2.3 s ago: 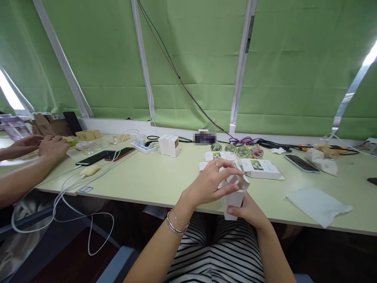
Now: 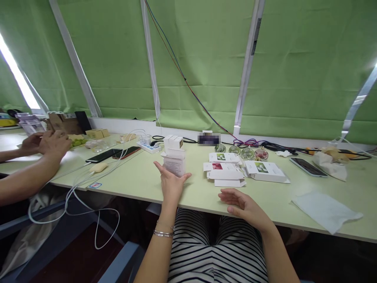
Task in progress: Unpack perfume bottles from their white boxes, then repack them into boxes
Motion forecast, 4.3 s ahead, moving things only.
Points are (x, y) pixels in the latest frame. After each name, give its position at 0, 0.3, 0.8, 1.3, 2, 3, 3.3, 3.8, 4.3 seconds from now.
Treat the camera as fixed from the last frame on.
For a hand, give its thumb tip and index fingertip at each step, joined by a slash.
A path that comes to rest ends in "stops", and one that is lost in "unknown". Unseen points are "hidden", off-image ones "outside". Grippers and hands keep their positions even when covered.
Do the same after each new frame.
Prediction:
round green glass perfume bottle: (220, 148) (220, 148) (220, 148) (220, 148) (220, 148) (217, 148) (227, 140) (261, 190) (255, 189)
flattened white box with red picture: (224, 172) (224, 172) (224, 172) (224, 172) (224, 172) (224, 172) (224, 172) (223, 172) (206, 172)
flattened white box with green picture: (224, 157) (224, 157) (224, 157) (224, 157) (224, 157) (224, 157) (224, 157) (224, 157) (208, 158)
left hand: (189, 172)/(154, 161) (180, 176)/(167, 168) (179, 171)/(150, 163) (182, 167)/(156, 153) (183, 173)/(146, 162) (171, 182)/(156, 173) (172, 183)/(158, 173) (250, 175)/(245, 162) (226, 177)/(226, 168)
right hand: (226, 208)/(221, 192) (231, 203)/(223, 192) (239, 173)/(237, 171) (239, 176)/(238, 175) (244, 168)/(243, 166) (216, 144)/(218, 140) (225, 140)/(233, 126) (261, 186)/(264, 170) (255, 185)/(258, 171)

